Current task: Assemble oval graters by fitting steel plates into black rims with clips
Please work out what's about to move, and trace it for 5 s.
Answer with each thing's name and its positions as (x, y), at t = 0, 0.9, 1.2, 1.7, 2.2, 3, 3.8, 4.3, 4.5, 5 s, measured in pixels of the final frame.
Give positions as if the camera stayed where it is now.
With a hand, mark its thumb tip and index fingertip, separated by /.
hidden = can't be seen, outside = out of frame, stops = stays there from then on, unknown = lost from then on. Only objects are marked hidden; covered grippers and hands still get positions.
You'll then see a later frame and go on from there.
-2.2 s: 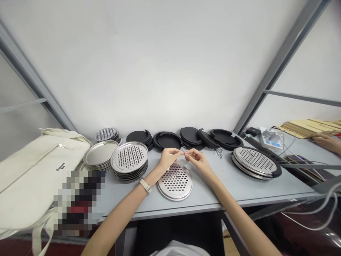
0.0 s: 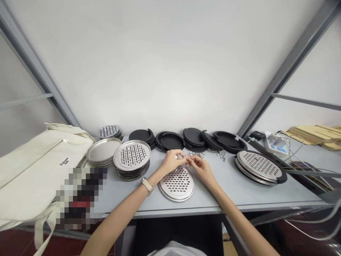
left hand: (187, 159)/(186, 159) (187, 162)/(185, 163) (187, 163)/(185, 164) (185, 164)/(184, 165) (183, 165)/(182, 165) (184, 162)/(184, 161) (183, 163)/(186, 163) (183, 162)/(185, 162) (184, 162)/(185, 161) (186, 162)/(186, 163)
right hand: (189, 159)/(187, 162) (190, 164)/(189, 164) (189, 163)/(188, 164) (190, 164)/(188, 167) (188, 166)/(186, 169) (189, 165)/(187, 167) (190, 163)/(190, 165) (190, 160)/(189, 161) (189, 160)/(189, 161) (190, 160)/(194, 158)

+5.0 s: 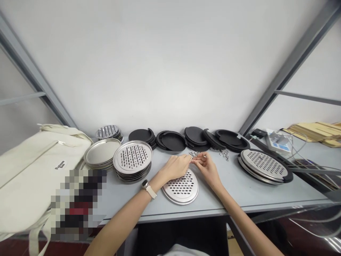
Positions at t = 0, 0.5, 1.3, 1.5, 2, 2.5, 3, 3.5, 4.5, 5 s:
oval perforated steel grater plate: (180, 186) (180, 186) (180, 185) (180, 185) (180, 186) (180, 185) (180, 186) (180, 185) (181, 186) (175, 193)
small metal clip: (192, 160) (193, 160) (191, 161) (191, 161) (192, 161) (191, 160) (191, 160) (192, 160) (193, 163) (193, 176)
left hand: (189, 162)/(188, 163) (190, 162)/(190, 163) (184, 162)/(187, 162) (186, 163)/(188, 162) (188, 163)/(188, 163) (184, 162)/(188, 160) (185, 163)/(190, 160) (186, 164)/(188, 163) (190, 171)/(183, 172) (178, 220)/(181, 192)
right hand: (193, 161)/(196, 158) (192, 161)/(193, 160) (193, 161)/(193, 160) (192, 161)/(192, 158) (189, 164)/(194, 162) (191, 161)/(191, 160) (190, 162)/(188, 160) (191, 161)/(195, 164) (195, 158)/(196, 162) (194, 168)/(195, 172)

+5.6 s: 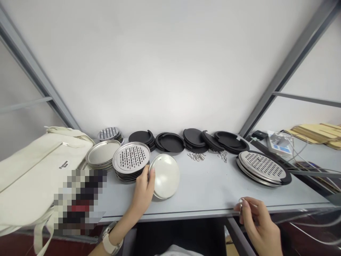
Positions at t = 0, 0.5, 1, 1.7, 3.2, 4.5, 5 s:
oval perforated steel grater plate: (164, 176) (176, 186) (176, 186) (176, 187) (180, 188) (180, 185) (179, 183)
small metal clip: (241, 206) (205, 188) (208, 177) (210, 174) (202, 192) (193, 188) hidden
left hand: (153, 170)/(154, 169) (159, 176)/(160, 175) (153, 178)/(158, 174) (151, 181)/(157, 174) (165, 179)/(162, 175) (175, 193)/(180, 180) (180, 205)/(185, 191)
right hand: (241, 204)/(241, 203) (204, 184)/(203, 192) (206, 174)/(205, 178) (210, 173)/(210, 175) (200, 181)/(200, 190) (195, 181)/(192, 186) (199, 180)/(194, 186)

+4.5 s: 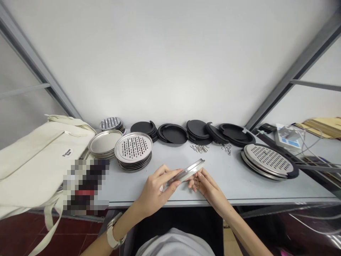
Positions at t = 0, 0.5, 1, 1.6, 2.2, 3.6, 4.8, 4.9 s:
oval perforated steel grater plate: (183, 175) (181, 173) (181, 175) (166, 160) (173, 166) (175, 166) (180, 171) (182, 173)
left hand: (177, 183)/(183, 171) (181, 194)/(187, 181) (183, 199)/(182, 178) (159, 167)/(158, 162) (152, 158)/(153, 166) (157, 159)/(156, 168) (169, 181)/(171, 171) (170, 183)/(173, 172)

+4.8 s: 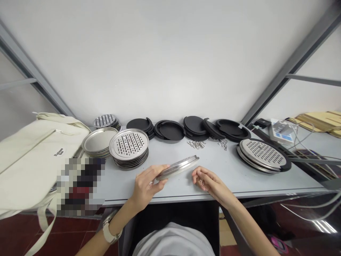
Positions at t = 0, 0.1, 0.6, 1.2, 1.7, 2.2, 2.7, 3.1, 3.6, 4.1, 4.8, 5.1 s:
oval perforated steel grater plate: (177, 168) (179, 169) (172, 165) (173, 168) (173, 168) (173, 168) (178, 169) (180, 169) (181, 165) (183, 164) (182, 177) (182, 177)
small metal clip: hidden hidden (202, 182) hidden hidden hidden (200, 182) (201, 179) (202, 176) (203, 175) stops
left hand: (165, 178)/(168, 168) (167, 180)/(170, 169) (158, 163)/(156, 158) (157, 160)/(156, 158) (157, 160)/(157, 160) (157, 160)/(157, 160) (170, 185)/(176, 177) (171, 185)/(179, 180) (172, 186)/(177, 185) (172, 182)/(173, 172) (158, 173)/(166, 167) (158, 173)/(166, 167)
right hand: (198, 170)/(194, 177) (197, 171)/(194, 177) (198, 170)/(193, 177) (198, 170)/(195, 178) (197, 171)/(194, 177) (197, 171)/(194, 178) (198, 171)/(196, 180) (199, 168)/(200, 179) (195, 175)/(192, 167) (197, 174)/(197, 174) stops

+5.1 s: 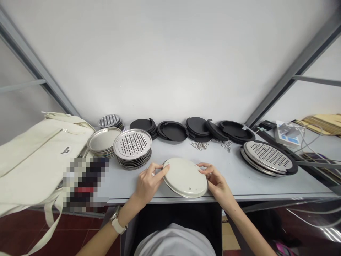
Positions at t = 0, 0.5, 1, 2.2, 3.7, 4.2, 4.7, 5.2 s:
oval perforated steel grater plate: (185, 178) (182, 165) (179, 164) (185, 168) (272, 152) (264, 152) (254, 152) (188, 166)
left hand: (160, 173)/(169, 167) (168, 169)/(165, 163) (167, 167)/(162, 174) (165, 167)/(162, 177) (166, 170)/(163, 179) (166, 170)/(163, 179) (166, 170)/(162, 179) (170, 172)/(170, 164)
right hand: (202, 176)/(202, 175) (200, 170)/(199, 169) (193, 160)/(191, 159) (200, 161)/(199, 156) (292, 164)/(301, 169) unknown

